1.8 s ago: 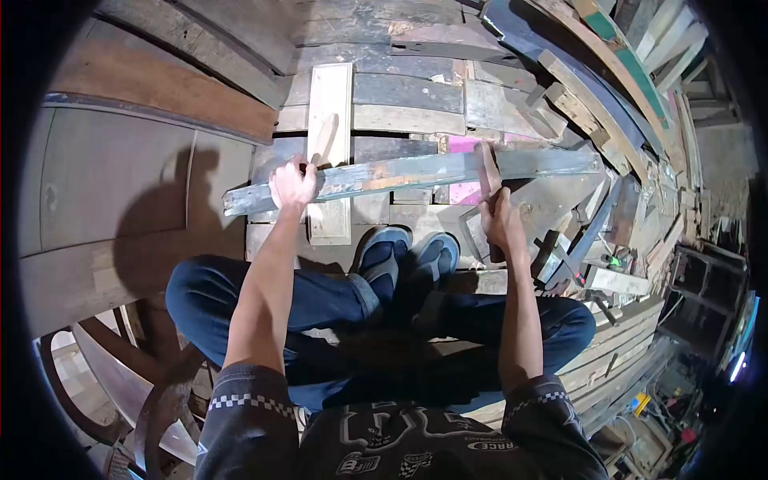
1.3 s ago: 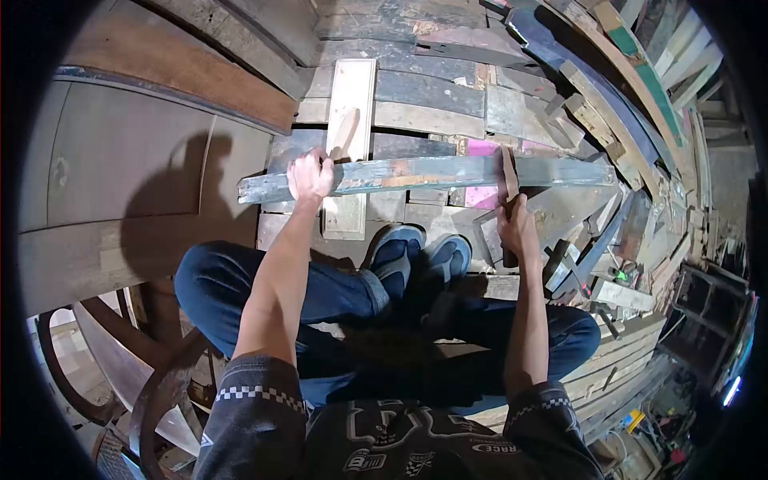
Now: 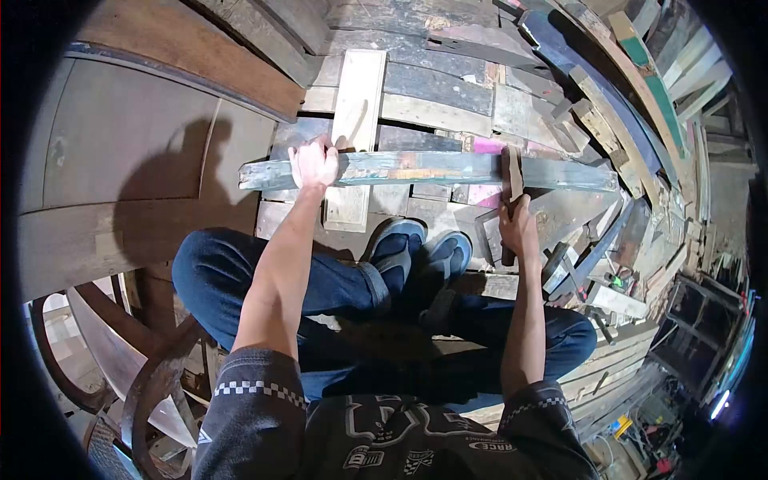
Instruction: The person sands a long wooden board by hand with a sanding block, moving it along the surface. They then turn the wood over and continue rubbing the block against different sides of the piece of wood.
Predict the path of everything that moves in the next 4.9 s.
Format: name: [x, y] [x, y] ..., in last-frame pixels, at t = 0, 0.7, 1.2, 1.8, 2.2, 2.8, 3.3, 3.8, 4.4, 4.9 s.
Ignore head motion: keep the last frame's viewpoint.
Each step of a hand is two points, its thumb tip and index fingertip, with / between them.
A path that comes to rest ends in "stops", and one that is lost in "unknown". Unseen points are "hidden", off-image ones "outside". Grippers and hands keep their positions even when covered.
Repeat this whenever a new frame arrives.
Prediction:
narrow wooden sanding block: [512, 190] [513, 189] [512, 189] [513, 188] [512, 187] [513, 188] [512, 189] [510, 190] [507, 180] [496, 184]
right hand: [503, 205]/[518, 203] [503, 205]/[518, 203] [503, 205]/[517, 203] [501, 202]/[516, 202] [501, 202]/[517, 200] [500, 203]/[516, 203] [501, 204]/[516, 204] [502, 197]/[517, 200] [499, 200]/[520, 169] [493, 208]/[497, 192]

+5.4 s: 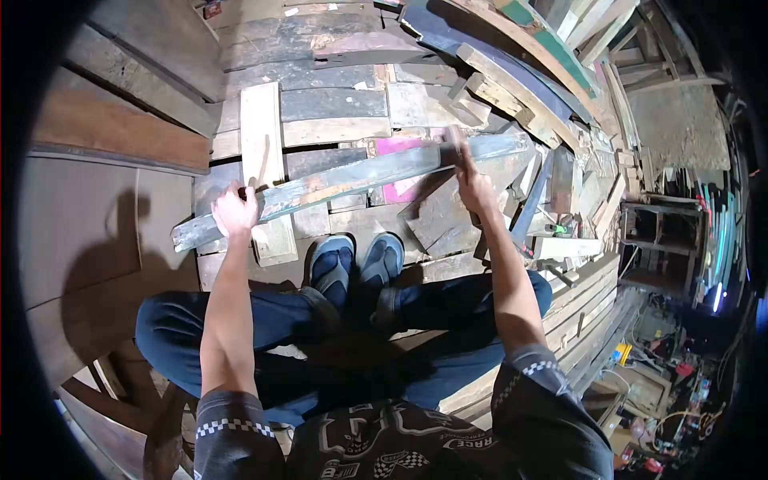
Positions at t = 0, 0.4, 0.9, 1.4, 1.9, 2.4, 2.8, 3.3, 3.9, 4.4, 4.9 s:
long weathered blue-green wooden board: [348, 179] [355, 176] [357, 177] [360, 176] [364, 175] [367, 174] [366, 172] [368, 174] [356, 176] [353, 178] [339, 180]
narrow wooden sanding block: [463, 161] [445, 176] [470, 162] [477, 162] [446, 168] [481, 167] [465, 166] [494, 162] [481, 162] [468, 162] [449, 173]
right hand: [457, 173]/[465, 141] [448, 195]/[448, 163] [464, 181]/[474, 150] [472, 175]/[479, 149] [454, 188]/[453, 157] [479, 183]/[487, 154] [468, 188]/[469, 160] [488, 176]/[496, 151] [480, 172]/[485, 145] [469, 177]/[473, 147] [446, 180]/[451, 151]

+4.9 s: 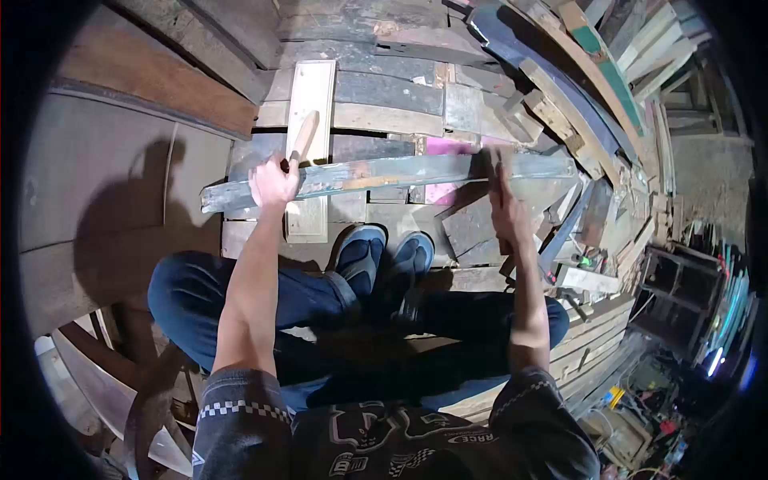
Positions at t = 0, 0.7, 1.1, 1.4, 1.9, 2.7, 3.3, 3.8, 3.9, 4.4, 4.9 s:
long weathered blue-green wooden board: [386, 172] [359, 175] [358, 175] [364, 175] [367, 176] [370, 174] [372, 175] [378, 174] stops
narrow wooden sanding block: [497, 186] [383, 203] [390, 199] [397, 195] [405, 192] [410, 196] [427, 197] [425, 198] [435, 193] [426, 202] [429, 202]
right hand: [492, 193]/[503, 165] [382, 228]/[392, 189] [387, 222]/[401, 184] [385, 221]/[404, 184] [393, 217]/[405, 182] [408, 219]/[420, 181] [426, 221]/[433, 183] [429, 221]/[437, 185] [437, 219]/[447, 183] [428, 227]/[436, 191] [430, 226]/[441, 190]

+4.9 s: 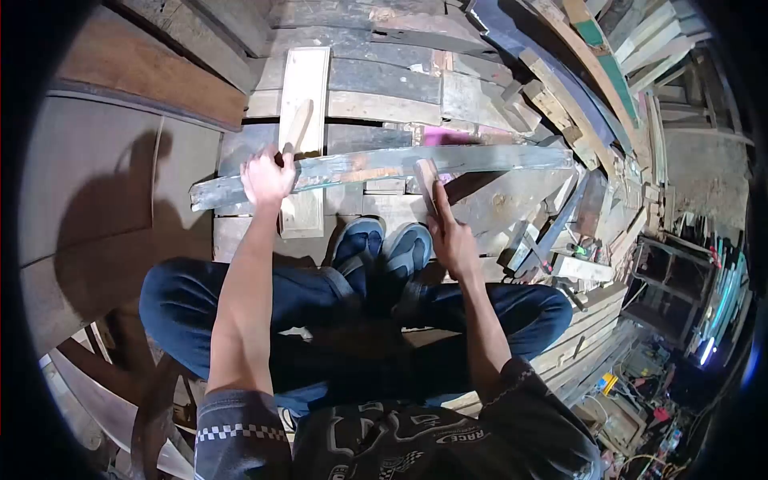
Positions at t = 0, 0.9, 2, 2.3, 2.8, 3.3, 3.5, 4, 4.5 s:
narrow wooden sanding block: [432, 194] [446, 182] [429, 161] [426, 177] [425, 165] [430, 159] [431, 194] [438, 188] [438, 180]
right hand: [433, 220]/[445, 182] [442, 211]/[455, 173] [419, 183]/[441, 153] [418, 198]/[442, 166] [413, 183]/[440, 152] [421, 183]/[445, 151] [420, 217]/[446, 184] [426, 211]/[452, 177] [427, 206]/[454, 171]

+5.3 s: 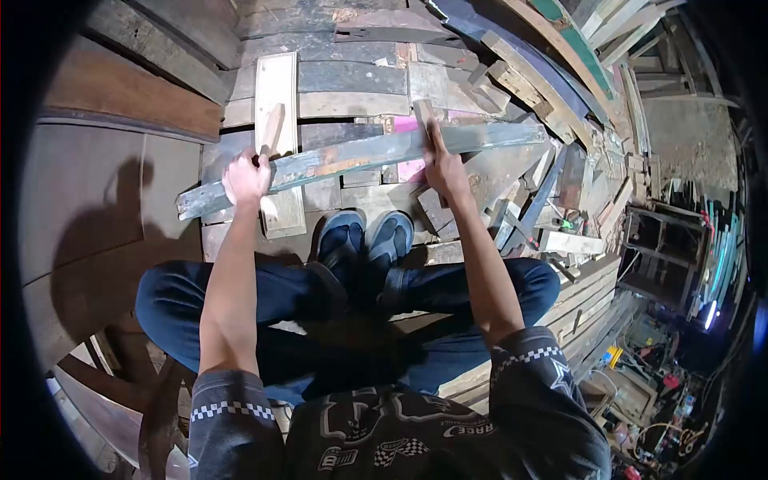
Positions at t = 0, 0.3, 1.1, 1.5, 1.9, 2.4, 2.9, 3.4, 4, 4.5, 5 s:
long weathered blue-green wooden board: [361, 154] [358, 153] [353, 156] [343, 158] [334, 160] [328, 162] [333, 161] [335, 160] [337, 159] [337, 158] [345, 157]
narrow wooden sanding block: [431, 134] [430, 164] [437, 168] [400, 143] [338, 151] [327, 153] [333, 164] [341, 178] [341, 165] [339, 154] [338, 153]
right hand: [428, 155]/[438, 122] [424, 186]/[440, 153] [427, 185]/[447, 155] [397, 166]/[409, 130] [338, 178]/[348, 135] [325, 181]/[338, 139] [332, 194]/[345, 153] [339, 209]/[353, 168] [337, 195]/[353, 154] [334, 178]/[350, 139] [333, 183]/[352, 142]

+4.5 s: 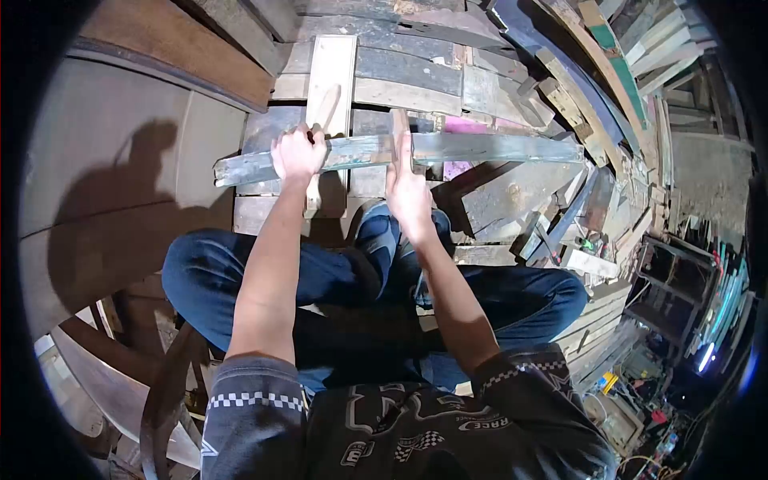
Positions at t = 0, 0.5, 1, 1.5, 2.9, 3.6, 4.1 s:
long weathered blue-green wooden board: [394, 148] [402, 148] [402, 147] [396, 147] [436, 148] [489, 148] [453, 153]
narrow wooden sanding block: [402, 144] [400, 143] [390, 167] [419, 150] [511, 191] [533, 178] [488, 169]
left hand: [320, 129]/[307, 134] [317, 131]/[307, 137] [319, 131]/[306, 136] [315, 130]/[306, 134] [338, 178]/[316, 134] [393, 182]/[368, 155] [345, 147]/[324, 141]
right hand: [393, 167]/[415, 131] [391, 172]/[416, 135] [384, 198]/[404, 159] [408, 181]/[429, 144] [518, 173]/[512, 173] [533, 171]/[528, 172] [477, 177]/[483, 176]

